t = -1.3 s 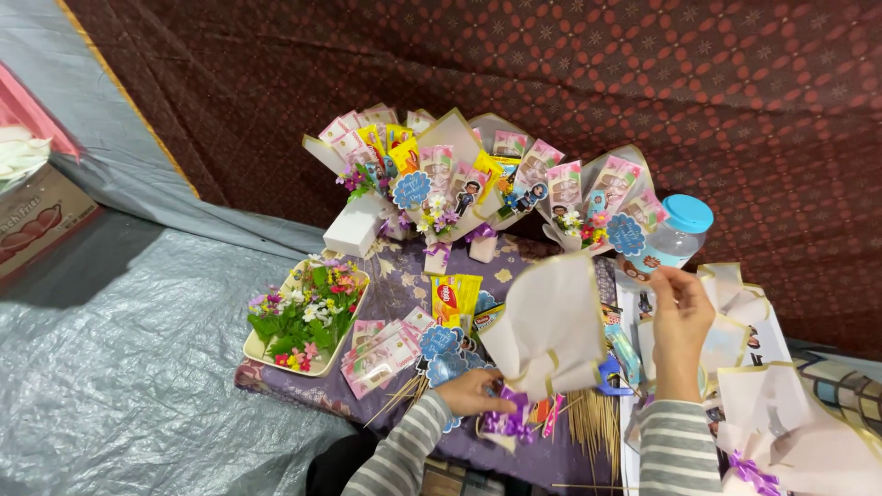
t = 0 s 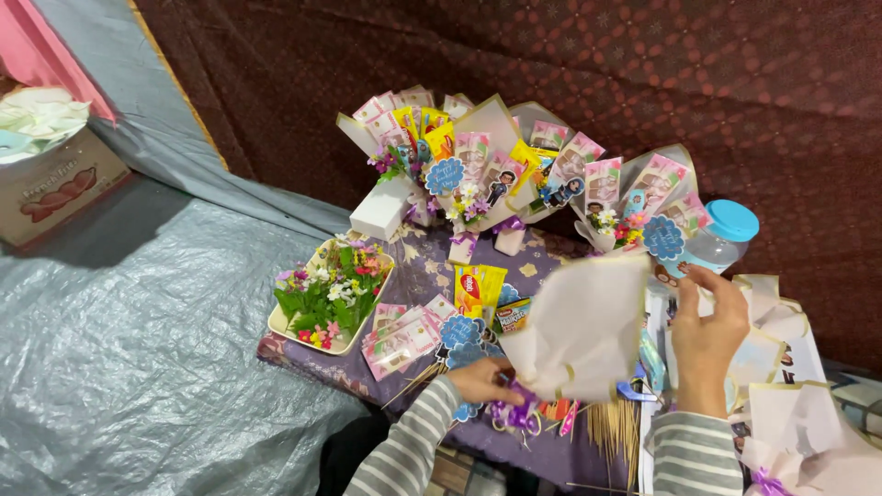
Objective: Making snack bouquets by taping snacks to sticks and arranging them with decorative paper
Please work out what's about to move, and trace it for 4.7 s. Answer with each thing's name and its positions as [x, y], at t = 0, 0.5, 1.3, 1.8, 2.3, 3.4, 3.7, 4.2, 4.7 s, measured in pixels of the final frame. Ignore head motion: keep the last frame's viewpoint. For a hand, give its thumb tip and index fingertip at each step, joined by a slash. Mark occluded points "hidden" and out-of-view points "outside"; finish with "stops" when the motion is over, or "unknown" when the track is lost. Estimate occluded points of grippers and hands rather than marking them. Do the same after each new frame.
white gold-edged bouquet wrapper with purple bow: [576, 339] [474, 264] [523, 287] [542, 295] [528, 312] [540, 295] stops
left hand: [519, 406]/[530, 372] [488, 346]/[482, 325] [518, 367]/[515, 337] [490, 319]/[482, 323] [394, 322]/[377, 299] [372, 302]/[369, 294] [364, 303]/[360, 292] [395, 304]/[372, 300] [401, 289]/[361, 294]
right hand: [686, 284]/[692, 272] [647, 341]/[643, 338] [520, 366]/[527, 353] [534, 365]/[544, 359] [530, 376]/[539, 378] [534, 362]/[542, 366] stops

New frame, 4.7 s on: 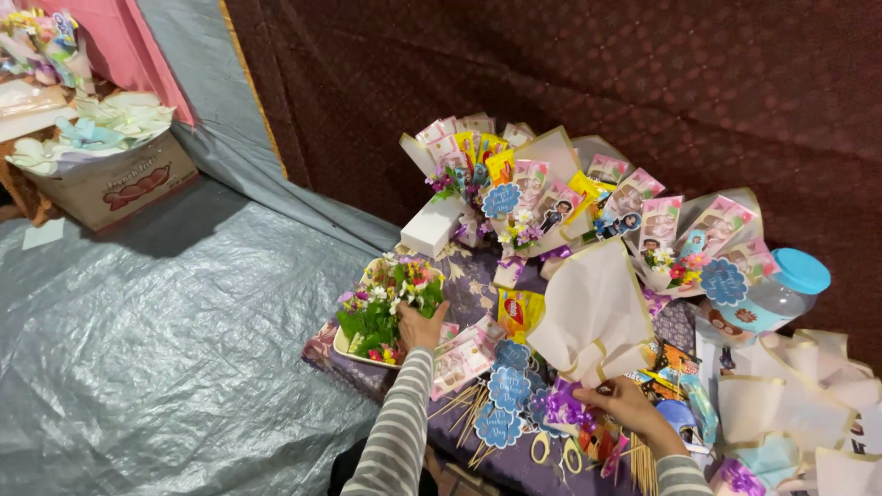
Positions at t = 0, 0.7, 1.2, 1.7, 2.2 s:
white gold-edged bouquet wrapper with purple bow: [594, 325] [574, 339] [583, 337] stops
artificial flower sprig with green leaves: [419, 289] [459, 294] [554, 337] [550, 326] [531, 318]
left hand: [446, 305]/[407, 305] [455, 312]/[456, 305] [542, 360]/[538, 361] [521, 351]/[516, 321] [435, 321]/[427, 301]
right hand: [578, 394]/[583, 395] [574, 399]/[587, 407] [550, 362]/[567, 358] [542, 351]/[553, 357] [523, 348]/[530, 349]

